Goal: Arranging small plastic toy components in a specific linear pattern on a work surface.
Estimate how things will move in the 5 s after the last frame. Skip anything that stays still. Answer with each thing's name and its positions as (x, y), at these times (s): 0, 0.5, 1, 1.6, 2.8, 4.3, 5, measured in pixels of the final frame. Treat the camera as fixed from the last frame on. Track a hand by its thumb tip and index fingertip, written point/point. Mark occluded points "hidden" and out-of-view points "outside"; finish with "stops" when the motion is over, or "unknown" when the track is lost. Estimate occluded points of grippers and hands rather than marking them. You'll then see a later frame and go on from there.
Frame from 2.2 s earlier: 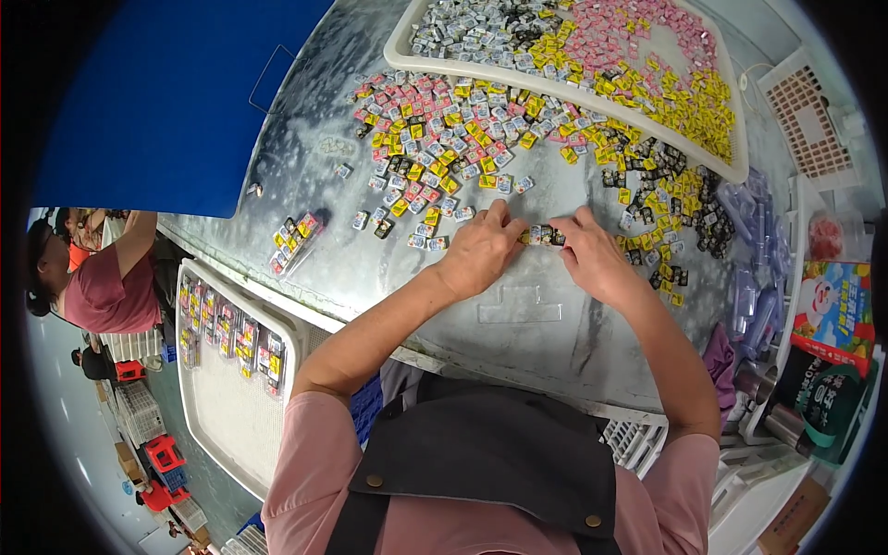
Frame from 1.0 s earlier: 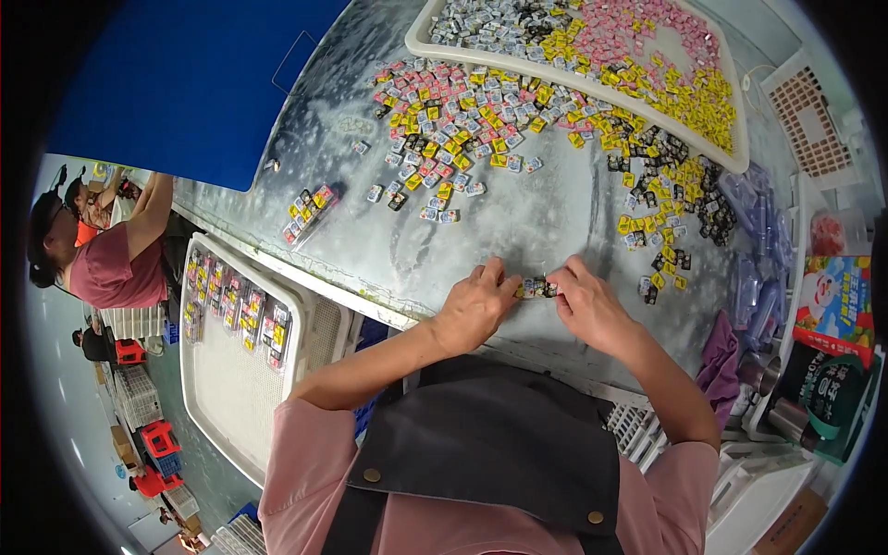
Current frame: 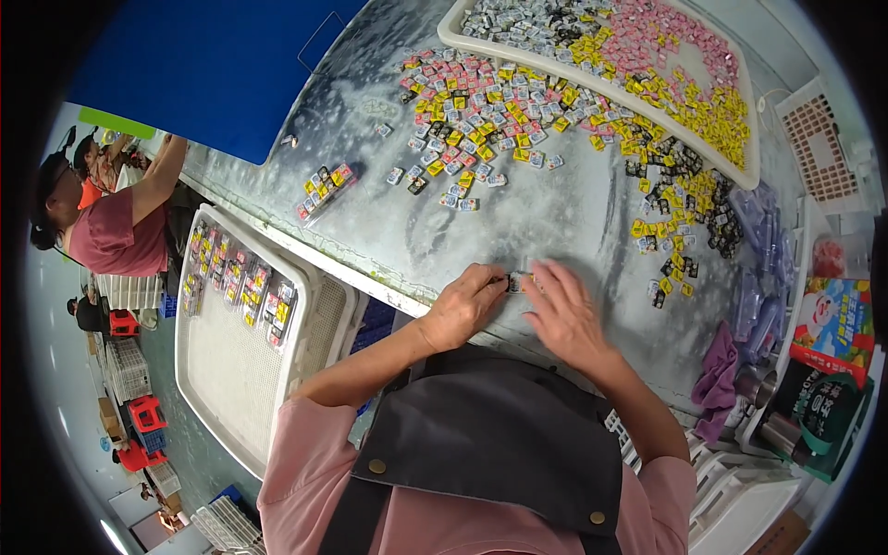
long row of small colored blocks: (519, 283) (513, 285) (541, 293) stops
short row of small colored blocks: hidden hidden hidden hidden (557, 189) (539, 201) (544, 210)
left hand: (499, 298)/(507, 283) (499, 301)/(505, 290) (523, 318)/(532, 269) (527, 325)/(539, 277) (541, 162)/(546, 141) (525, 204)/(520, 193) (528, 219)/(535, 203)
right hand: (533, 313)/(530, 279) (525, 287)/(526, 277) (535, 334)/(548, 281) (554, 308)/(552, 280) (571, 199)/(570, 175) (554, 225)/(545, 201) (554, 220)/(551, 199)

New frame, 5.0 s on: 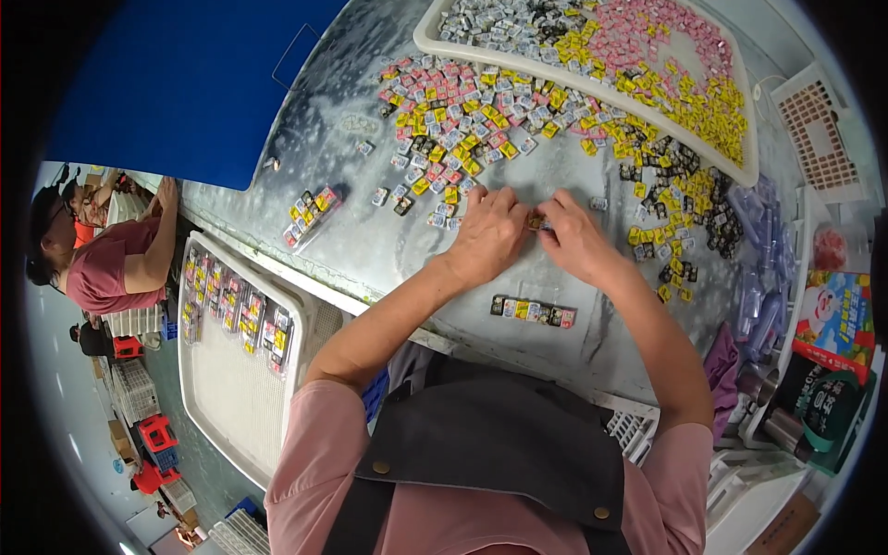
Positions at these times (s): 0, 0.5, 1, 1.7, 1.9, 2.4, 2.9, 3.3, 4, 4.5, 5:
long row of small colored blocks: (533, 312) (533, 312) (533, 312) (533, 312) (533, 312) (529, 312) (447, 267) (318, 213) (311, 218) stops
clear plastic blister tray: (533, 308) (533, 308) (533, 308) (533, 308) (533, 308) (531, 306) (449, 262) (316, 210) (310, 218) stops
short row of small colored blocks: (536, 222) (537, 295) (539, 292) (543, 289) (543, 289) (539, 287) (450, 240) (308, 202) (299, 207) stops
left hand: (519, 233)/(525, 216) (526, 305)/(534, 286) (519, 309)/(528, 294) (529, 343)/(543, 293) (529, 352)/(548, 305) (484, 294)/(479, 280) (405, 261)/(409, 258) (291, 230)/(296, 233) (408, 262)/(410, 255) (466, 255)/(465, 252) (467, 252)/(467, 250)
right hand: (546, 232)/(542, 211) (546, 305)/(545, 287) (546, 324)/(545, 300) (531, 355)/(552, 296) (568, 328)/(584, 295) (584, 309)/(581, 314) (512, 249)/(517, 259) (355, 179)/(366, 181) (550, 255)/(552, 253) (732, 318)/(738, 320) (727, 317)/(734, 312)

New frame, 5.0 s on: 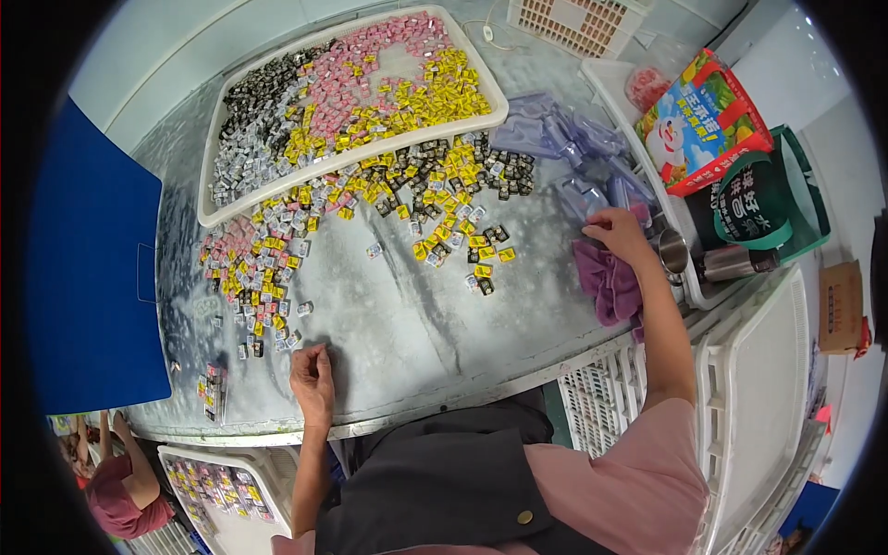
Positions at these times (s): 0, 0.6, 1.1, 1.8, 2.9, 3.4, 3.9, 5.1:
clear plastic blister tray: (588, 222) (499, 249) (347, 361) stops
small yellow block pair: hidden hidden hidden hidden (367, 286) (367, 286) (367, 286) (367, 266)
small white block: hidden hidden hidden hidden (304, 319) (317, 319) (315, 310) (324, 284)
left hand: (322, 353)/(323, 352) (329, 350)/(329, 345) (299, 332)/(268, 321) (320, 266)/(312, 247) (352, 330)/(337, 311) (377, 346)/(351, 317) (364, 328)/(358, 310) (375, 292)/(373, 267)
right hand: (586, 231)/(590, 221) (522, 241)/(515, 232) (386, 286)/(377, 266) (350, 257)/(340, 240) (394, 318)/(392, 295) (403, 312)/(398, 294) (398, 324)/(396, 311) (390, 287)/(387, 270)

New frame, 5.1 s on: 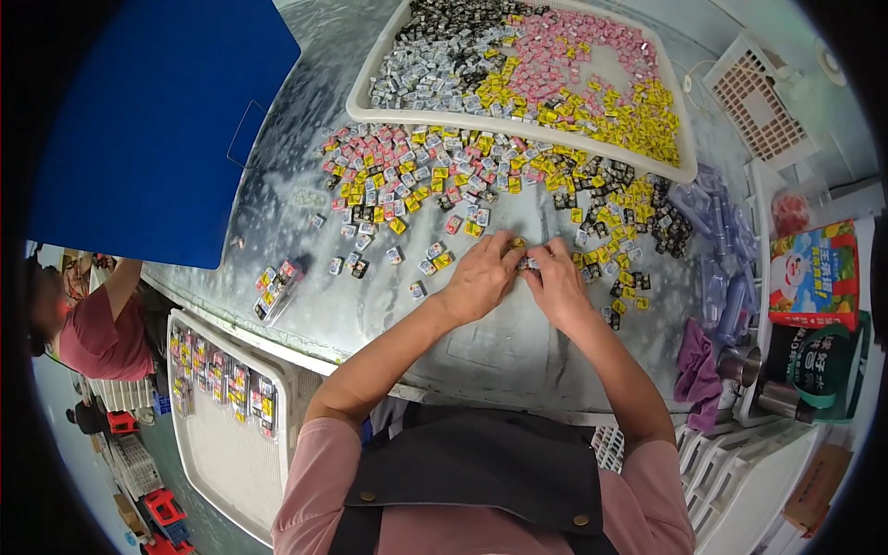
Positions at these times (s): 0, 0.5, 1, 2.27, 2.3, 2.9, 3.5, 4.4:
small yellow block pair: (518, 244) (514, 255) (510, 267) (512, 265) (513, 265) (508, 274) (502, 283) (502, 283)
small black block: (563, 201) (563, 201) (556, 206) (555, 260) stops
small pink block: hidden hidden hidden (572, 255) (570, 256) (559, 264) (552, 288) (552, 288)
left hand: (511, 272)/(523, 248) (511, 271)/(523, 242) (504, 265)/(506, 241) (507, 282)/(512, 253) (509, 282)/(514, 253) (524, 275)/(531, 249) (504, 287)/(502, 257) (447, 287)/(450, 266)
right hand: (527, 274)/(532, 256) (532, 266)/(540, 247) (564, 219)/(557, 203) (573, 258)/(574, 247) (573, 260)/(574, 249) (557, 269)/(562, 250) (582, 276)/(582, 266) (520, 202)/(514, 190)

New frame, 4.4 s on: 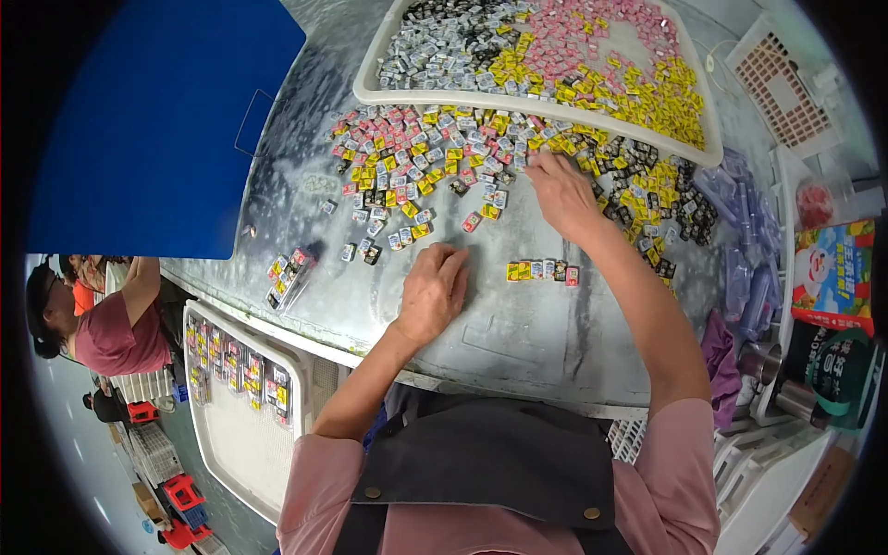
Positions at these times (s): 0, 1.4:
left hand: (463, 273)/(466, 252) (450, 281)/(453, 268)
right hand: (538, 184)/(532, 172) (632, 332)/(640, 318)

